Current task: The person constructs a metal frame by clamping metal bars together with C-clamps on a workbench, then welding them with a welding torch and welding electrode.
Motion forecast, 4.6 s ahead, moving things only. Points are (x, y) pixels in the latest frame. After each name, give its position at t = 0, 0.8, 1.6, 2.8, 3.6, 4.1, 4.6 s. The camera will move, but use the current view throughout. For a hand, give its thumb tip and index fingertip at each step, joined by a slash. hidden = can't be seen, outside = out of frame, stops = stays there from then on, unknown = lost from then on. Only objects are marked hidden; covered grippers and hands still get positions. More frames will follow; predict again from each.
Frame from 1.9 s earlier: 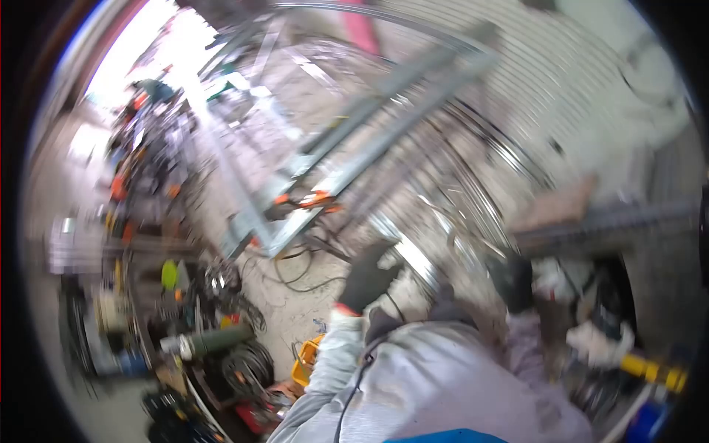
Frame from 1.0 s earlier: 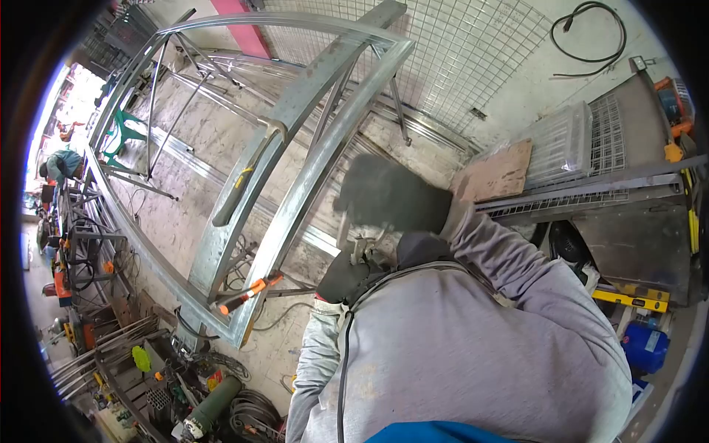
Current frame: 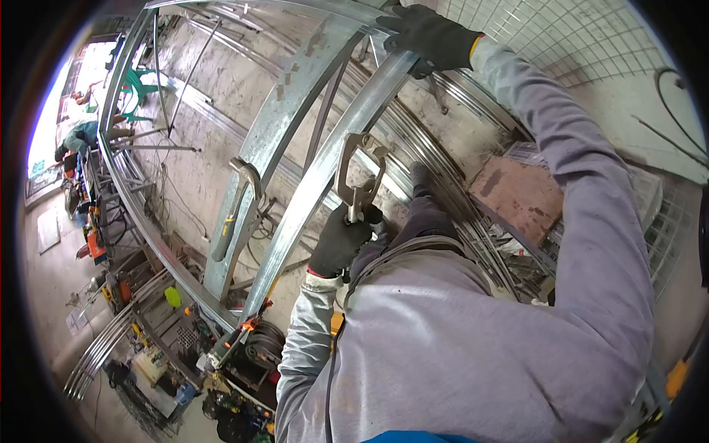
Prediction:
locking C-clamp pliers: (359, 183) (371, 152) (371, 155) (376, 151) (372, 150) (381, 144) (380, 144)
left hand: (369, 229)/(375, 212) (379, 186)/(383, 176) (378, 186)/(382, 180) (385, 175)/(382, 169) (384, 173)/(379, 162) (382, 169)/(379, 154) (381, 170)/(379, 166)
right hand: (414, 61)/(390, 41) (420, 72)/(392, 54) (408, 65)/(387, 54) (418, 72)/(413, 48) (405, 69)/(406, 68) (427, 41)/(433, 22) (421, 74)/(394, 52)

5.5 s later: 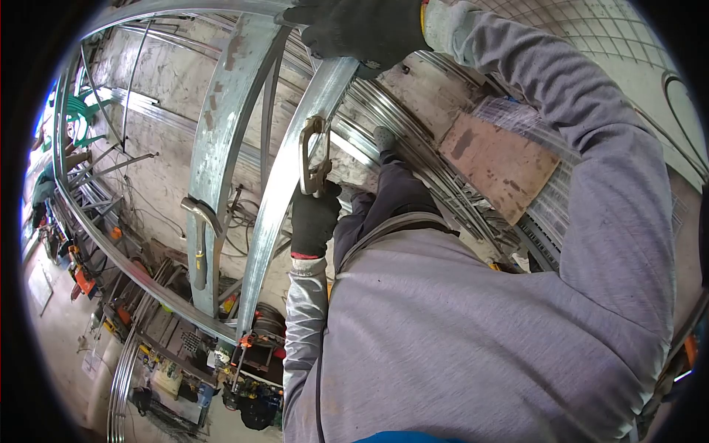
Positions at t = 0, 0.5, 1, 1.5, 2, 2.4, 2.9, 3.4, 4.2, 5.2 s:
locking C-clamp pliers: (315, 161) (313, 162) (325, 167) (322, 173) (306, 179) (297, 179) (308, 176) (319, 166) (314, 153) (314, 153)
left hand: (333, 190)/(330, 177) (330, 185)/(328, 169) (339, 194)/(337, 193) (338, 205)/(334, 189) (329, 210)/(326, 192) (326, 203)/(323, 191) (330, 201)/(327, 188) (334, 200)/(326, 183) (331, 199)/(330, 187) (333, 199)/(334, 189)
right hand: (355, 58)/(336, 47) (361, 64)/(332, 48) (381, 117)/(371, 91) (326, 84)/(336, 85) (381, 56)/(356, 57) (344, 78)/(346, 67) (347, 83)/(357, 65) (363, 105)/(349, 95) (319, 249)/(317, 219) (321, 242)/(321, 239)

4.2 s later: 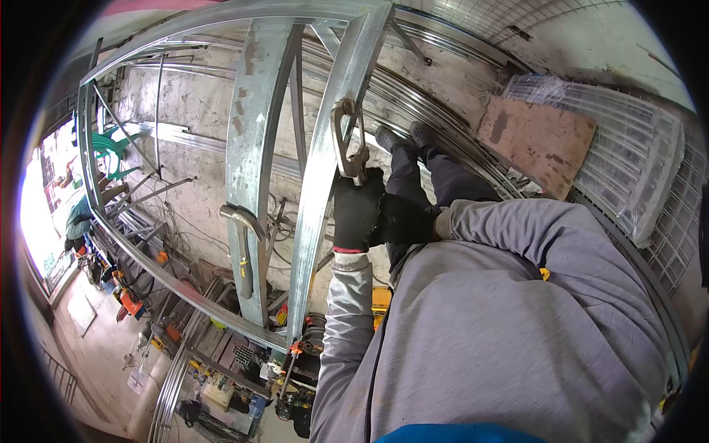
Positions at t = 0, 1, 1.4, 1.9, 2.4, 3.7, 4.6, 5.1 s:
right hand: (368, 243)/(363, 213) (371, 239)/(370, 236) (376, 245)/(369, 248) (378, 249)/(370, 242) (383, 238)/(376, 240) (386, 253)/(382, 256) (375, 244)/(375, 243) (372, 249)/(366, 240)

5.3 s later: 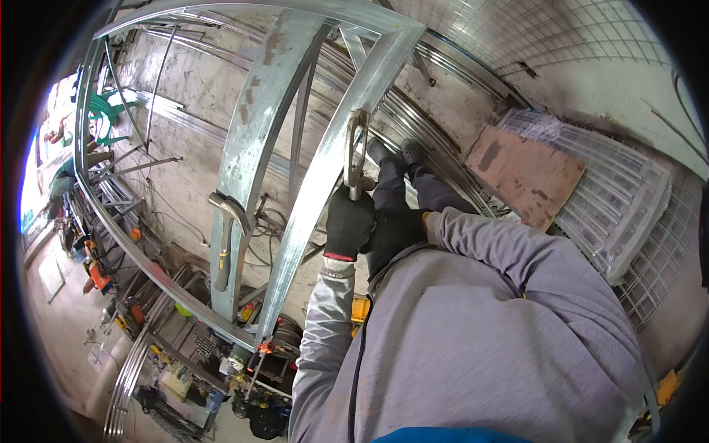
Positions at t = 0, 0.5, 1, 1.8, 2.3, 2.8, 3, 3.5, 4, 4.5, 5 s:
locking C-clamp pliers: (356, 156) (371, 159) (368, 161) (361, 160) (352, 160) (348, 157) (348, 157) (349, 157) (355, 158) (364, 164) (363, 168)
right hand: (366, 243)/(360, 234) (425, 58)/(419, 16) (391, 67)/(356, 53) (394, 80)/(369, 69) (394, 75)/(375, 66) (394, 77)/(367, 68) (392, 78)/(360, 69) (387, 79)/(348, 69) (390, 82)/(355, 57) (387, 112)/(380, 82) (391, 82)/(385, 49)

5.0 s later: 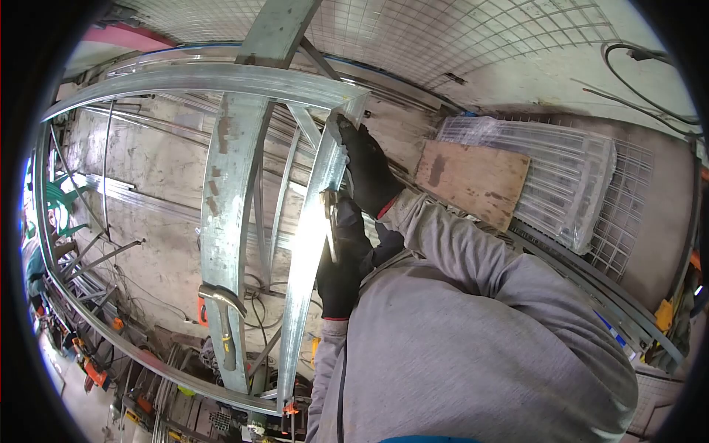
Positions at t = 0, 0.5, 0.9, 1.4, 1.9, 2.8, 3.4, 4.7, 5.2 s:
locking C-clamp pliers: (331, 227) (334, 228) (340, 234) (351, 222) stops
rectangular metal frame: (306, 253) (306, 253) (306, 253) (309, 258) (306, 258) (297, 298) (297, 302) (285, 324) (274, 351)
left hand: (346, 251)/(344, 244) (348, 251)/(346, 247) (353, 273)/(341, 261) (324, 267)/(290, 255) (320, 265)/(281, 264) (301, 345)/(271, 346) (300, 339)/(279, 344) (307, 343)/(277, 349) (368, 350)/(360, 348)
right hand: (345, 153)/(335, 124) (335, 151)/(327, 128) (346, 151)/(342, 135) (416, 85)/(379, 91) (359, 102)/(339, 85) (285, 99)/(286, 73) (260, 101)/(264, 69) (205, 217)/(186, 167) (299, 365)/(272, 362)

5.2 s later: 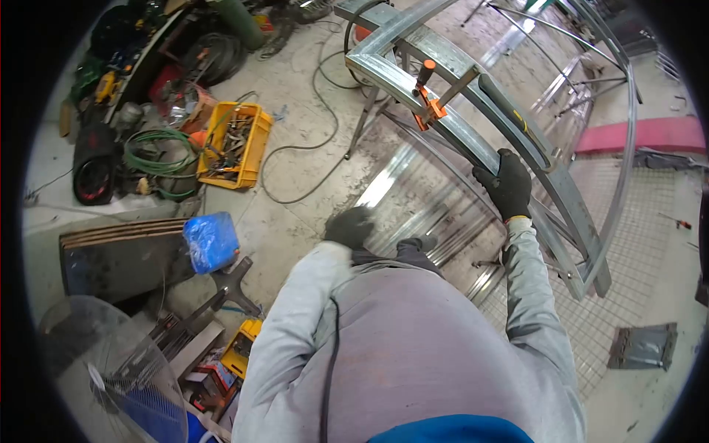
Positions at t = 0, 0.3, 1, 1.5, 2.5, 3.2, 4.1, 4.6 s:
rectangular metal frame: (471, 142) (479, 143) (484, 156) (479, 196) stops
welding electrode holder with cable: (360, 19) (360, 19) (360, 19) (360, 19) (388, 9) outside outside (502, 21)
left hand: (372, 223)/(369, 211) (276, 285)/(272, 281) (263, 239)/(262, 241) (213, 133)/(213, 138) (255, 3)/(257, 4) outside outside outside
right hand: (477, 171)/(500, 153) (478, 168)/(502, 152) (474, 165)/(502, 154) (357, 209)/(369, 214) (381, 12)/(390, 16) outside outside (524, 19)/(527, 30)

